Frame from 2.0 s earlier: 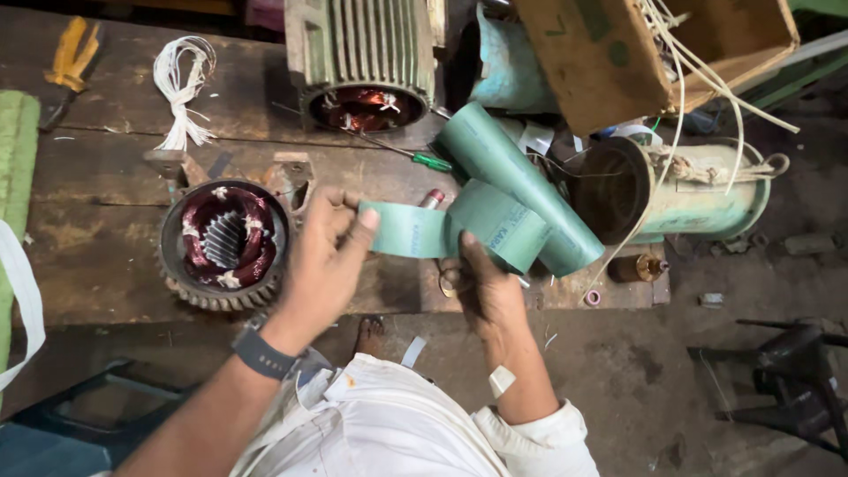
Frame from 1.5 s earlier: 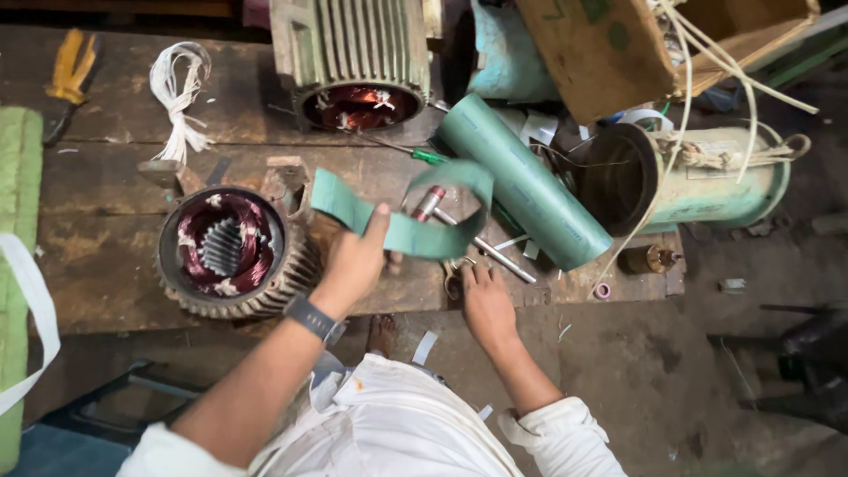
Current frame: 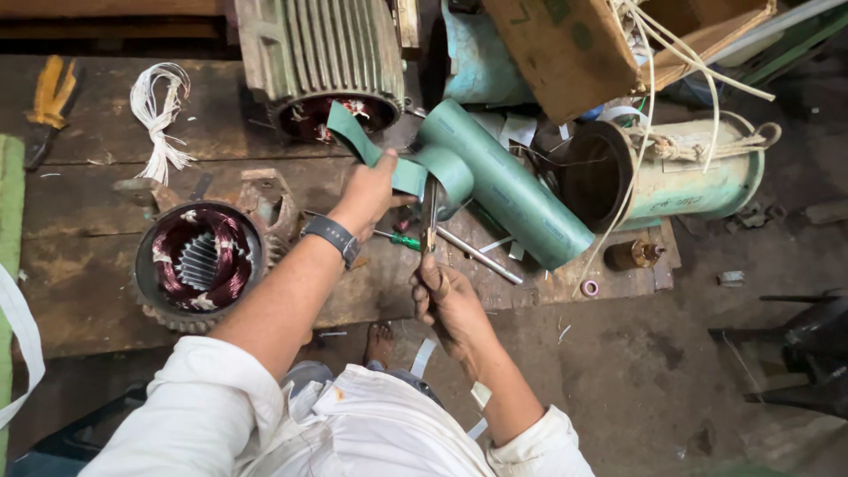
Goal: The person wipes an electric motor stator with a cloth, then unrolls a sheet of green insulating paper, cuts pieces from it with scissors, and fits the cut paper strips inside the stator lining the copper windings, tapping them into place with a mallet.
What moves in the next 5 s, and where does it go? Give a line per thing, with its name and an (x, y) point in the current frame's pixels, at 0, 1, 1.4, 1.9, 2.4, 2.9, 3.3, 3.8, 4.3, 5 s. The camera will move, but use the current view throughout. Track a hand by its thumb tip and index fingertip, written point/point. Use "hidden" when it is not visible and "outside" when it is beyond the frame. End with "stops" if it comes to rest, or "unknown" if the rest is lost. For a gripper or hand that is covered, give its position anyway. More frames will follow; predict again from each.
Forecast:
brass-handled scissors: (429, 238) (404, 311) (420, 323) (388, 257) (360, 266) (313, 284) (290, 298) (278, 315) (204, 387) (244, 355)
long curled green paper strip: (444, 179) (475, 220) stops
short cut green paper piece: hidden (351, 284) (339, 307) (351, 226) (357, 301) (328, 311) (307, 320) (300, 279) (218, 213) (245, 215)
left hand: (396, 152)/(409, 174) (359, 275)/(374, 284) (356, 294)/(369, 305) (348, 233)/(367, 215) (327, 271)/(355, 259) (296, 281)/(319, 277) (268, 296)/(301, 278) (257, 271)/(268, 273) (187, 202)/(205, 198) (228, 210)/(238, 209)
right hand: (431, 258)/(414, 284) (442, 374)/(446, 340) (459, 370)/(472, 352) (388, 322)/(394, 294) (380, 323)/(381, 314) (350, 337)/(354, 326) (332, 349)/(342, 334) (316, 360)/(327, 350) (281, 449)/(308, 414) (292, 411)/(319, 403)

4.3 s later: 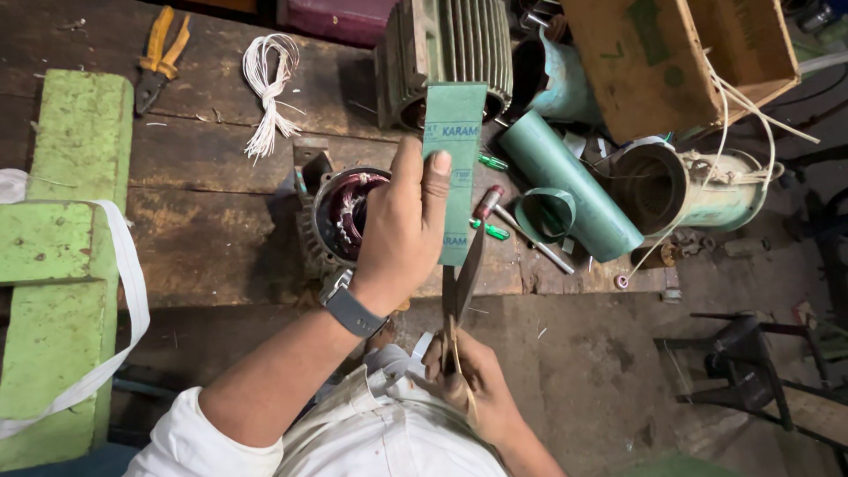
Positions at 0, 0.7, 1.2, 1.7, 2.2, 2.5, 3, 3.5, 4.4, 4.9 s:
brass-handled scissors: (454, 311) (454, 297) (483, 277) (524, 251) (527, 266) (538, 258) (550, 212) (505, 260) (484, 268) (477, 254)
short cut green paper piece: (454, 172) (450, 179) (477, 232) (505, 254) (495, 251) (502, 242) (500, 258) (497, 272) (455, 256) (423, 266)
left hand: (443, 159)/(432, 160) (447, 172)/(434, 174) (472, 215)/(459, 212) (502, 241)/(486, 240) (502, 235)/(489, 234) (503, 245)/(501, 235) (480, 220)/(475, 217) (499, 218)/(485, 224) (471, 254)/(452, 248) (482, 322)/(485, 327)
right hand: (453, 382)/(434, 366) (433, 359)/(437, 358) (457, 327)/(447, 323) (521, 302)/(497, 306) (533, 325)/(534, 327) (543, 307)/(535, 318) (514, 275)/(515, 277) (503, 318)/(505, 304) (505, 304)/(510, 300) (481, 272)/(466, 266)

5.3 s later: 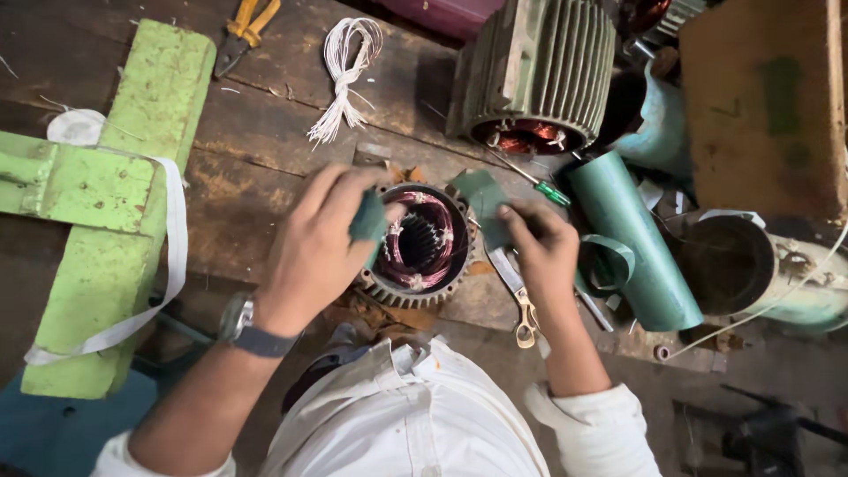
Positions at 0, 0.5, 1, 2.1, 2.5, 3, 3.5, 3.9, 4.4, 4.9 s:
short cut green paper piece: (485, 205) (445, 210) (431, 195) (407, 189) (408, 189) (432, 199) (439, 203) (429, 202) (419, 201) (419, 201)
short cut green paper piece: (370, 223) (392, 222) (402, 206) (369, 283) (353, 262) (398, 270) (431, 219) (420, 229) (378, 253) (521, 289)
left hand: (395, 219)/(382, 177) (375, 216)/(395, 197) (397, 208)/(403, 193) (387, 202)/(370, 203) (392, 202)/(375, 200) (401, 202)/(402, 209) (410, 213)/(413, 211) (396, 223)/(397, 219) (388, 212)/(377, 211) (407, 237)/(411, 210)
right hand: (507, 211)/(507, 208) (469, 219)/(473, 209) (448, 210)/(443, 196) (423, 208)/(430, 198) (425, 205)/(436, 196) (475, 216)/(482, 209) (486, 228)/(481, 210) (463, 223)/(470, 209) (485, 217)/(499, 211) (521, 309)/(523, 300)

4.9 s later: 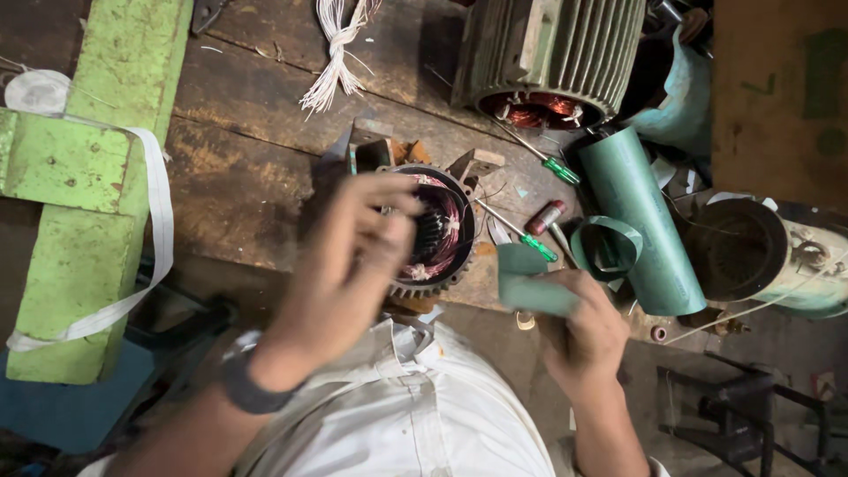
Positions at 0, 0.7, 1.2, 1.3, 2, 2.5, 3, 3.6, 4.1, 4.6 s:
short cut green paper piece: (530, 282) (432, 270) (413, 271) (424, 272) (383, 249) (408, 280) (430, 273) (400, 251) (404, 259) (404, 259)
left hand: (412, 232)/(415, 198) (386, 282)/(409, 259) (377, 267)/(399, 247) (380, 280)/(401, 257) (376, 252)/(356, 233) (385, 269)/(368, 253) (404, 290)/(386, 269) (415, 289)/(393, 270) (398, 279)/(389, 264) (363, 297)/(369, 283)
right hand: (528, 301)/(531, 294) (475, 278)/(454, 254) (462, 291)/(442, 263) (464, 289)/(446, 263) (462, 278)/(464, 265) (439, 278)/(460, 256) (473, 297)/(472, 270) (486, 295)/(479, 269) (482, 286)/(489, 262) (327, 270)/(313, 171)

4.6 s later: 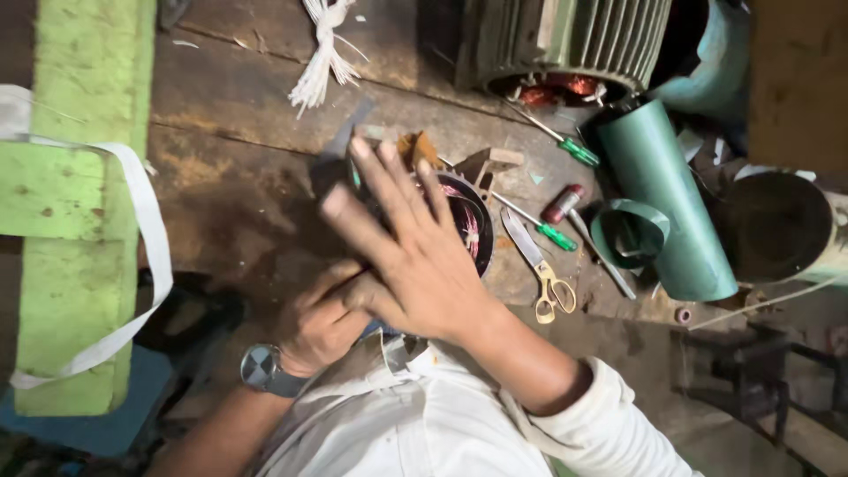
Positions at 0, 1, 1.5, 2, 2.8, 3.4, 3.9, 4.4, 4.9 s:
short cut green paper piece: (464, 199) (435, 192) (419, 189) (431, 184) (464, 191) (452, 191) (451, 188) (442, 195) (442, 195)
left hand: (374, 308)/(379, 293) (399, 183)/(376, 189) (386, 183)/(363, 187) (410, 178)/(387, 186) (434, 188)/(434, 201) (422, 194)/(420, 210) (434, 185)/(407, 196) (396, 233)/(405, 199) (486, 278)/(489, 262)
right hand: (334, 294)/(309, 191) (455, 200)/(460, 192) (443, 189)/(450, 189) (462, 185)/(467, 177) (507, 203)/(513, 191) (500, 201)/(505, 190) (489, 194)/(496, 179) (504, 259)/(505, 245) (512, 298)/(519, 285)

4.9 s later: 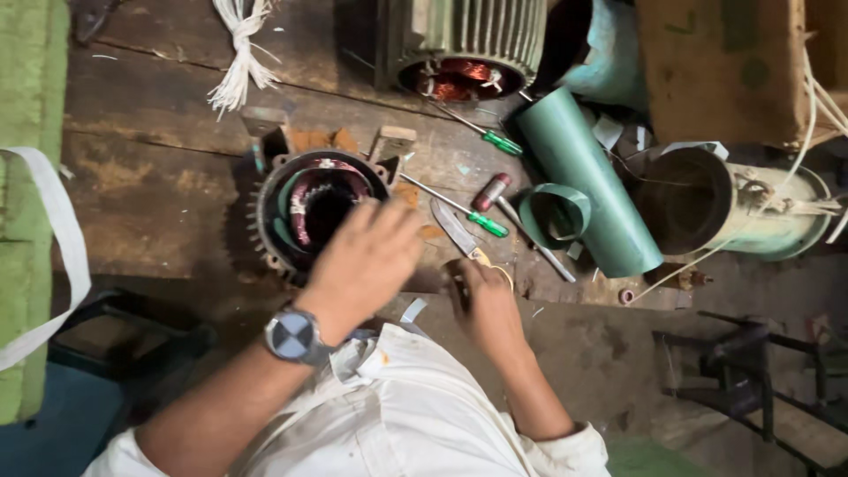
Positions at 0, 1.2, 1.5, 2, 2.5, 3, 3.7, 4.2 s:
brass-handled scissors: (473, 250) (474, 285) (411, 279) (387, 280) (398, 291) (456, 329) (443, 313) (485, 275)
left hand: (405, 259)/(408, 243) (333, 176)/(336, 107) (343, 209)/(359, 161) (341, 205)/(351, 179) (341, 219)/(355, 182) (355, 287)/(368, 248) (356, 274)/(362, 255) (347, 303)/(347, 261)
right hand: (451, 287)/(457, 274) (505, 344)/(492, 344) (438, 304)/(432, 349) (413, 306)/(409, 357) (411, 329)/(417, 370) (510, 413)/(531, 391) (521, 398)/(534, 401) (484, 313)/(508, 312)

